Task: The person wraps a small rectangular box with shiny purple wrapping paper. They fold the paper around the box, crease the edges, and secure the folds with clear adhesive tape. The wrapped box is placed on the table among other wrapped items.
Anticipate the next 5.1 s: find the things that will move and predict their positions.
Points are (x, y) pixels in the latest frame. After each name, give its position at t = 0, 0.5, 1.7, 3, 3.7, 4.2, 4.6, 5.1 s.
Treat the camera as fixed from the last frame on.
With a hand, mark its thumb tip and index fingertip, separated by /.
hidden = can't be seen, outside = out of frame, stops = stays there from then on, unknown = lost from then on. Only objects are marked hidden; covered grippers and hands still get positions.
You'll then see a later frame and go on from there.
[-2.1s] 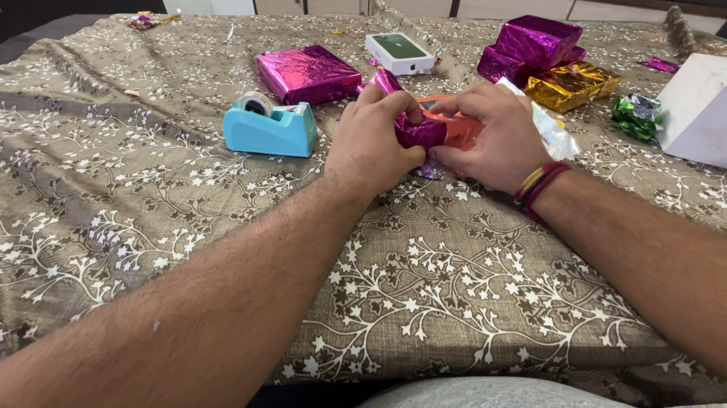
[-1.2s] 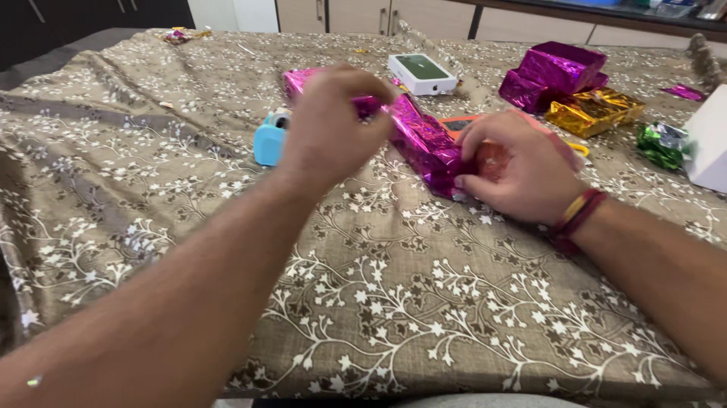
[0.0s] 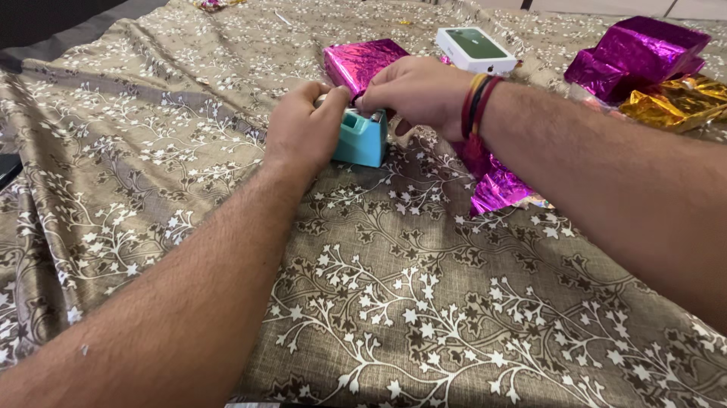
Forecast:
small orange box: hidden hidden (545, 133) (565, 146) (564, 145) (565, 142) (558, 139) (559, 141)
shiny purple wrapping paper sheet: (495, 184) (495, 184) (532, 177) (542, 167) (539, 162) (534, 163) (530, 162) (527, 162)
piece of clear tape: (359, 108) (376, 107) (562, 108) hidden hidden hidden hidden hidden
left hand: (343, 91)/(336, 101) (354, 97)/(333, 104) (471, 125)/(478, 111) (487, 197)/(521, 180) (510, 173)/(531, 124) (507, 177)/(518, 139) stops
right hand: (362, 106)/(366, 113) (391, 97)/(399, 97) (557, 127)/(567, 97) (536, 180)/(585, 97) (535, 179)/(586, 96) (566, 184)/(567, 180) (538, 186)/(549, 179) (531, 185)/(557, 182)

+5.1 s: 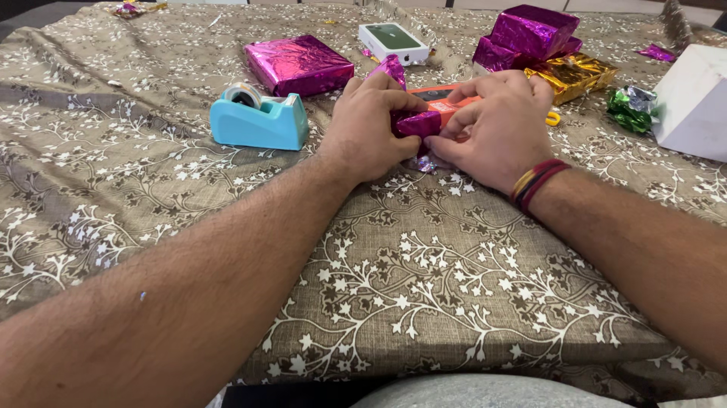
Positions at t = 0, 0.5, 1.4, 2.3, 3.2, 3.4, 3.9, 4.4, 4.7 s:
small orange box: (448, 107) (450, 110) (462, 112) (457, 102) stops
shiny purple wrapping paper sheet: (418, 125) (421, 128) (424, 136) (401, 112) stops
light blue tape dispenser: (258, 120) (258, 120) (258, 120) (272, 122) (277, 122) (278, 122) (279, 125) (254, 114) (254, 114)
piece of clear tape: hidden hidden hidden (273, 93) (300, 98) (306, 104) (312, 114) (437, 88) (460, 108)
left hand: (416, 141)/(420, 111) (415, 144)/(418, 110) (420, 118)/(412, 68) (248, 74)/(251, 64) (279, 88)/(255, 76) (292, 96)/(257, 75) (291, 99)/(260, 80) (424, 60)/(422, 91) (458, 98)/(452, 106)
right hand: (435, 150)/(456, 146) (459, 140)/(481, 127) (502, 113)/(499, 83) (278, 90)/(286, 103) (309, 91)/(314, 93) (313, 93)/(318, 98) (317, 97)/(317, 108) (472, 99)/(457, 90) (471, 117)/(462, 109)

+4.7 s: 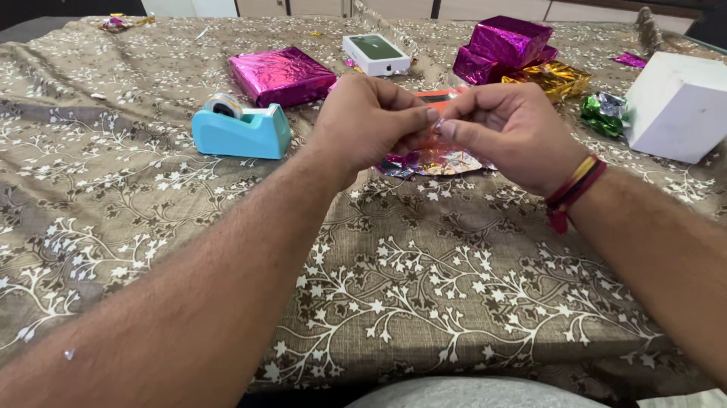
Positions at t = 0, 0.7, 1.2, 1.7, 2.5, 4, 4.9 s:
small orange box: (441, 111) (441, 111) (440, 104) (441, 107) (434, 106) (423, 113) (421, 120)
shiny purple wrapping paper sheet: (415, 162) (415, 162) (398, 138) (400, 139) (405, 143) (387, 140) (390, 142)
piece of clear tape: (438, 121) (418, 120) (422, 125) (422, 124) (419, 135) hidden hidden
left hand: (435, 111)/(431, 118) (408, 100)/(387, 96) (415, 118)/(397, 109) (416, 118)/(401, 111) (409, 133)/(401, 118) (382, 159)/(381, 120) (380, 160)/(384, 125)
right hand: (449, 130)/(440, 122) (427, 125)/(428, 137) (429, 136)/(430, 144) (426, 133)/(451, 156) (427, 138)/(444, 144) (401, 173)/(413, 158) (414, 158)/(419, 150)

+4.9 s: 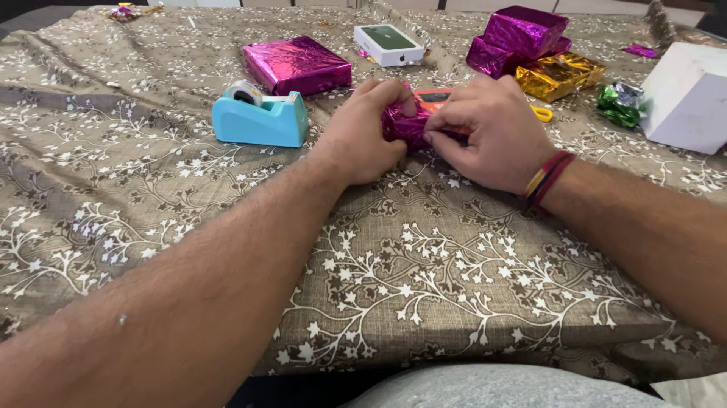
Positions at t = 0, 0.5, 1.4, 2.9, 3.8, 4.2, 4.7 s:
small orange box: (443, 104) (445, 108) (461, 102) (445, 103) (428, 108) hidden hidden
shiny purple wrapping paper sheet: (411, 127) (422, 133) (473, 122) (438, 128) (386, 124) stops
piece of clear tape: hidden hidden hidden hidden hidden (261, 90) (280, 79)
left hand: (398, 146)/(403, 110) (413, 152)/(403, 117) (426, 131)/(403, 121) (423, 137)/(429, 111) (245, 70)/(241, 67) (247, 73)/(245, 82) (258, 79)/(252, 86)
right hand: (433, 144)/(439, 135) (434, 135)/(438, 117) (515, 94)/(520, 75) (467, 118)/(477, 105) (363, 44)/(369, 49) (268, 86)/(271, 99) (300, 65)/(309, 63)

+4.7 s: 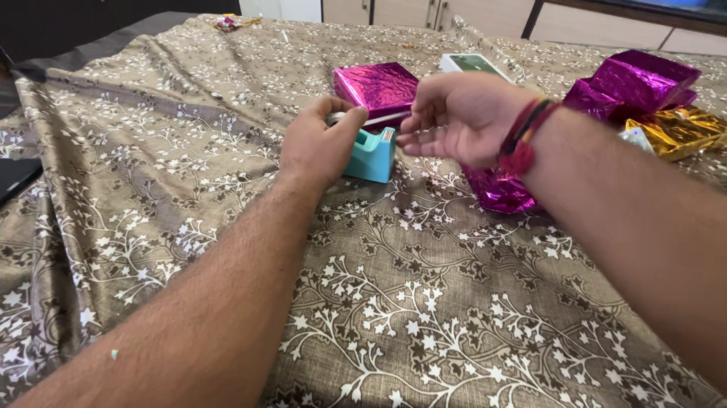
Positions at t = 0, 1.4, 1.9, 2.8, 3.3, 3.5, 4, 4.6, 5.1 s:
small orange box: hidden (578, 168) (579, 169) (577, 163) (583, 167) (602, 164) (584, 168) (574, 167) (572, 163)
shiny purple wrapping paper sheet: (500, 188) (567, 197) (551, 188) (599, 199) (587, 192) (588, 191) (585, 191) (580, 192) (589, 193)
light blue tape dispenser: (363, 154) (411, 174) stops
piece of clear tape: (387, 117) hidden hidden (571, 163) (527, 163) (526, 164) (536, 165) hidden hidden
left hand: (364, 113)/(351, 116) (513, 198)/(514, 179) (524, 197)/(516, 176) (530, 184)/(508, 179) (522, 176)/(513, 175) (542, 186)/(522, 163) (532, 202)/(533, 187) (531, 199)/(531, 179) (527, 195)/(523, 167)
right hand: (410, 105)/(420, 105) (576, 218)/(596, 94) (557, 201)/(574, 105) (587, 178)/(573, 175) (535, 184)/(545, 177) (534, 182)/(548, 171) (535, 179)/(551, 160) (558, 165)/(562, 150) (570, 156)/(565, 143)

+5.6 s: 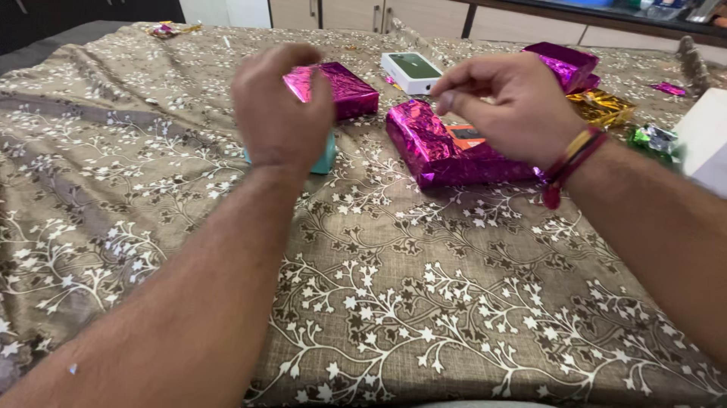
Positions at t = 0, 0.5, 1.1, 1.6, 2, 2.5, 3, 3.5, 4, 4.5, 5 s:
small orange box: (471, 138) (471, 138) (471, 138) (471, 138) (471, 138) (490, 133) (485, 139) (479, 140) (486, 143) (492, 150) (465, 137)
shiny purple wrapping paper sheet: (460, 161) (460, 161) (460, 161) (460, 161) (460, 161) (495, 156) (486, 163) (488, 164) (490, 167) (473, 172) (435, 153)
light blue tape dispenser: (312, 156) (299, 139) (299, 140) (302, 141) (289, 147) (289, 147) (289, 147) (289, 147) (289, 147) (289, 147) (293, 141)
piece of clear tape: hidden hidden (315, 109) (336, 134) (445, 84) (461, 134) (464, 149) (477, 149) hidden hidden hidden
left hand: (319, 72)/(317, 58) (286, 102)/(285, 101) (288, 104)/(288, 108) (321, 119)/(299, 118) (319, 88)/(297, 74) (443, 159)/(437, 118) (438, 165)/(434, 133) (440, 165)/(435, 136) (434, 153)/(436, 141) (434, 176)/(435, 142) (270, 91)/(267, 98)
right hand: (447, 98)/(434, 96) (319, 106)/(311, 112) (334, 100)/(342, 97) (346, 144)/(358, 148) (444, 77)/(452, 84) (468, 139)/(476, 140) (462, 160)/(491, 151) (486, 153)/(522, 139) (496, 141)/(521, 135) (496, 186)/(506, 188) (457, 149)/(463, 153)

